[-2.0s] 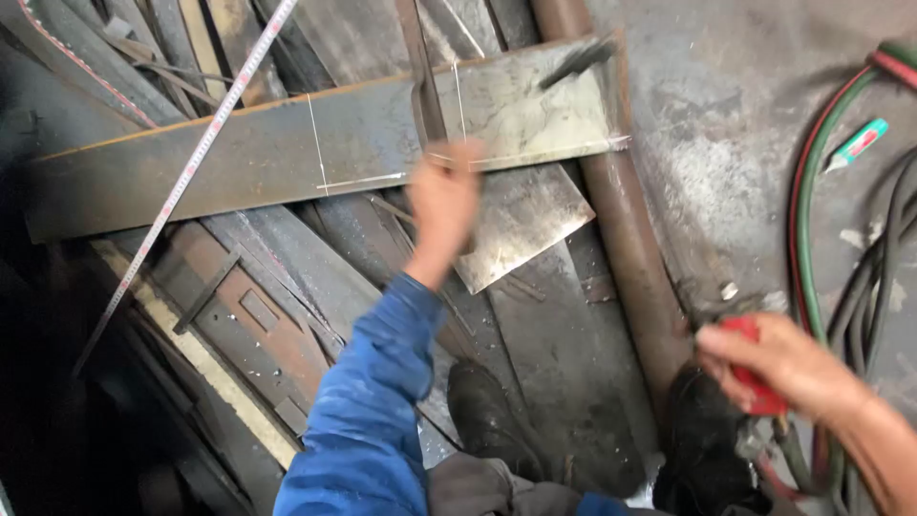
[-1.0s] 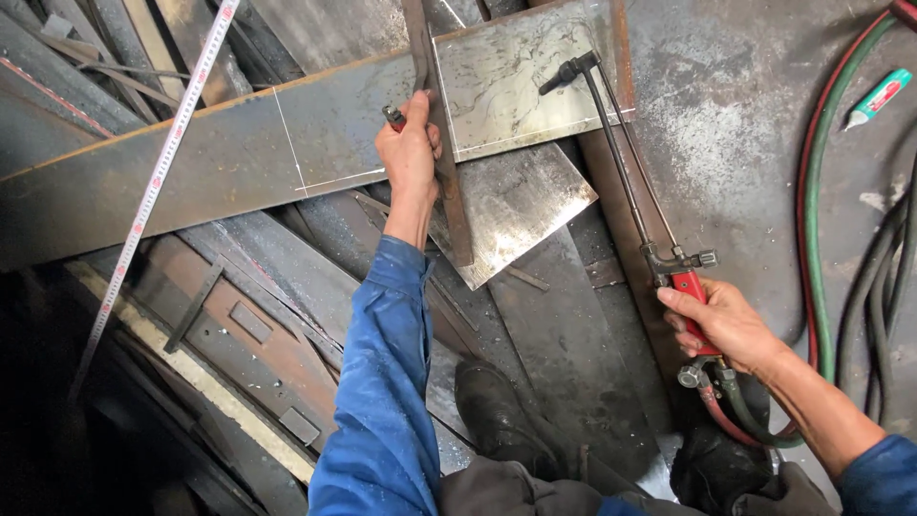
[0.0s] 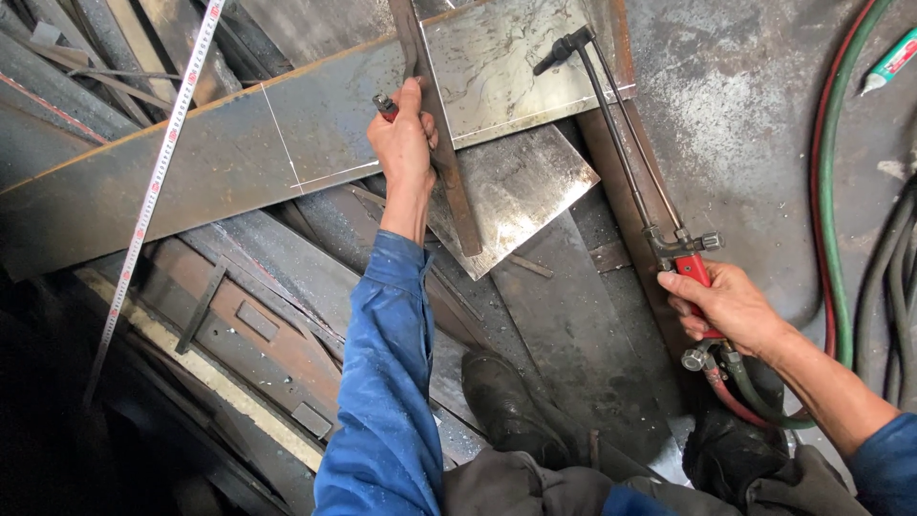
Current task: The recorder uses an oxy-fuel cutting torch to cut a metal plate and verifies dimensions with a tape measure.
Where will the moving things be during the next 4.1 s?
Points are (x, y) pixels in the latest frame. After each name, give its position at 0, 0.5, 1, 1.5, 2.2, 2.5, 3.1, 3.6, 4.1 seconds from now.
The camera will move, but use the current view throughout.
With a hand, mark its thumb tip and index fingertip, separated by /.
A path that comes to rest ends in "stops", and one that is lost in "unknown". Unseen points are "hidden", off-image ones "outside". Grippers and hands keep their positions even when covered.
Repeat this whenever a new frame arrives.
red-handled cutting torch: (676, 248) (678, 248) (681, 250) (679, 244) (704, 249) (637, 224) (572, 225) (559, 224) (568, 219)
small red lighter: (385, 107) (390, 106) (388, 105) (387, 100) (421, 182) (395, 137) (401, 116) (409, 100) (407, 97)
left hand: (409, 81)/(424, 87) (413, 79)/(426, 86) (413, 80)/(425, 86) (409, 73)/(423, 83) (447, 162)/(439, 154) (410, 110)/(412, 108) (411, 89)/(412, 84) (431, 72)/(444, 111) (431, 73)/(442, 110)
right hand: (664, 278)/(676, 293) (667, 279)/(679, 295) (667, 281)/(663, 289) (668, 275)/(670, 289) (680, 286)/(702, 320) (616, 261)/(628, 278) (563, 253)/(587, 267) (558, 254)/(577, 260) (559, 253)/(578, 255)

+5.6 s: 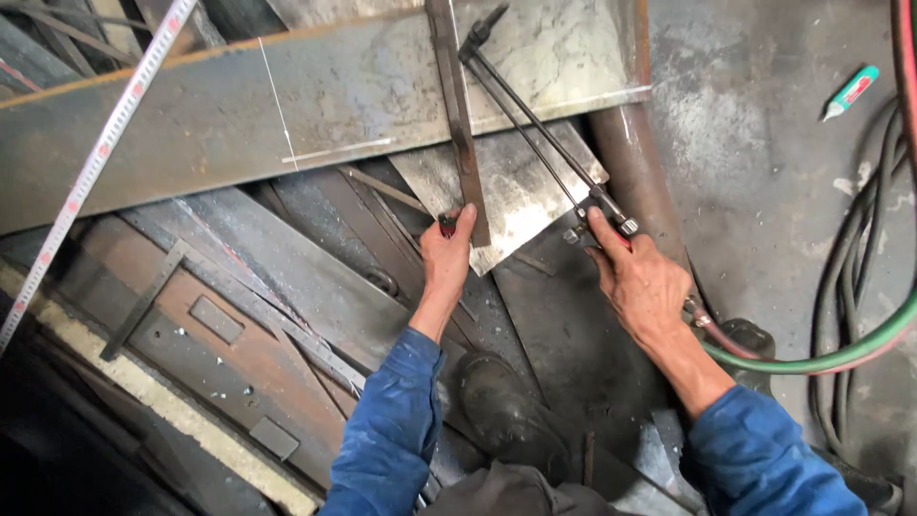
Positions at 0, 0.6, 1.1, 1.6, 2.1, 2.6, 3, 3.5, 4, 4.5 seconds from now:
red-handled cutting torch: (593, 201) (595, 241) (591, 238) (580, 201) (586, 220) (585, 243) (600, 239) (590, 199) (595, 191) (593, 205)
left hand: (469, 210)/(468, 214) (469, 208)/(470, 210) (469, 209)/(467, 211) (469, 209)/(467, 210) (468, 208)/(465, 208) (467, 207)/(464, 205) (469, 202)/(457, 198) (482, 209)/(467, 203) (481, 208)/(465, 202) (468, 204)/(447, 196)
right hand: (592, 256)/(593, 216) (593, 288)/(598, 248) (587, 285)/(594, 247) (568, 248)/(579, 210) (578, 268)/(588, 230) (580, 284)/(597, 243) (588, 279)/(617, 232) (586, 236)/(592, 200) (593, 237)/(591, 200) (580, 251)/(622, 196)

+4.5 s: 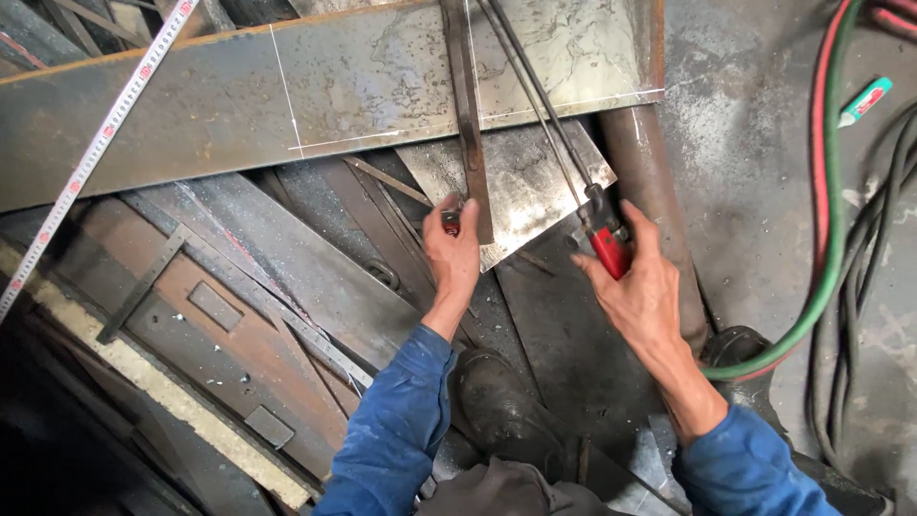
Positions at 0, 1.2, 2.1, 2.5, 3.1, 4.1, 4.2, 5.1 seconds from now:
red-handled cutting torch: (596, 208) (635, 220) (589, 284) (602, 271) (596, 213) (586, 200) stops
dark steel guide bar: (466, 100) (460, 81) stops
small red lighter: (451, 222) (591, 333) (487, 44) (485, 50) (557, 321) (562, 310) (561, 310) hidden
left hand: (471, 203)/(449, 195) (613, 335)/(594, 320) (474, 14)/(502, 57) (508, 36)/(511, 80) (586, 328)/(571, 317) (589, 310)/(567, 310) (589, 311)/(568, 312) (382, 182)/(382, 184)
right hand: (582, 253)/(625, 200) (611, 240)/(616, 260) (575, 308)/(586, 301) (586, 297)/(592, 294) (586, 243)/(603, 252) (576, 229)/(598, 233) stops

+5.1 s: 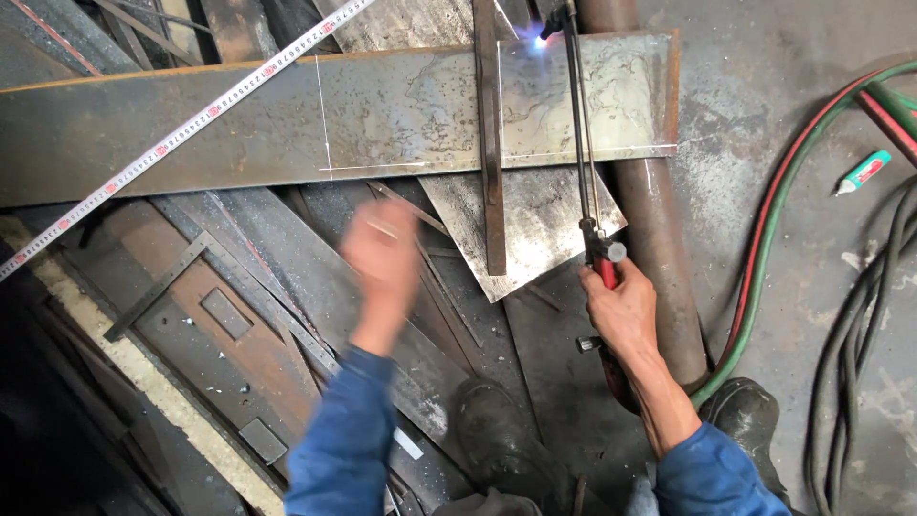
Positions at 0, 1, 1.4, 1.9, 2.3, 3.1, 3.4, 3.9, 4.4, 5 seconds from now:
red-handled cutting torch: (595, 241) (649, 286) (687, 293) (695, 287) (713, 281) (784, 315) (784, 335) (752, 262) (594, 244) (580, 241)
white measuring tape strip: (175, 140) (176, 154) (207, 135) (139, 171) (123, 178) (300, 220) (320, 247) (164, 339) (221, 319) (221, 319)
left hand: (401, 208)/(400, 210) (176, 212)/(151, 183) (178, 221)/(151, 199) (152, 220)/(126, 199) (150, 227)/(118, 201) (145, 216)/(131, 208) (298, 296)/(272, 286) (206, 366)/(196, 391) (448, 302)/(454, 289) (614, 278)/(595, 225)
right hand: (585, 270)/(600, 272) (625, 316)/(634, 329) (664, 314)/(664, 321) (698, 342)/(688, 331) (736, 346)/(719, 328) (805, 335)/(744, 321) (798, 340)/(770, 296) (781, 317)/(717, 284) (609, 341)/(592, 313) (594, 332)/(583, 308)

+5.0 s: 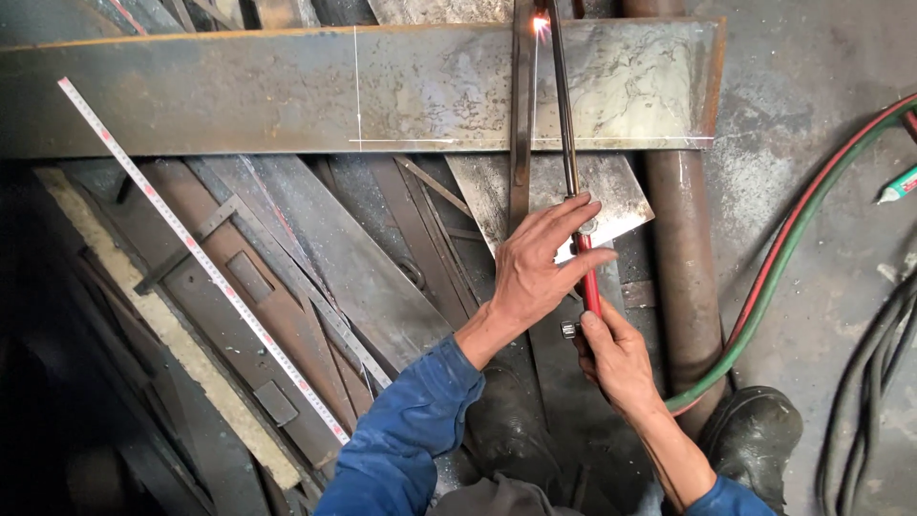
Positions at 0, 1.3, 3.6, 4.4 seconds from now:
red-handled cutting torch: (579, 222) (635, 226) (611, 254) (579, 229)
dark steel guide bar: (521, 109) (515, 115) (510, 128) (510, 128)
left hand: (608, 260)/(592, 204) (514, 234)/(503, 218) (621, 309)/(608, 279) (601, 252)/(591, 218)
right hand: (587, 317)/(579, 292) (656, 315)/(689, 289) (571, 324)/(577, 298) (565, 349)/(574, 313)

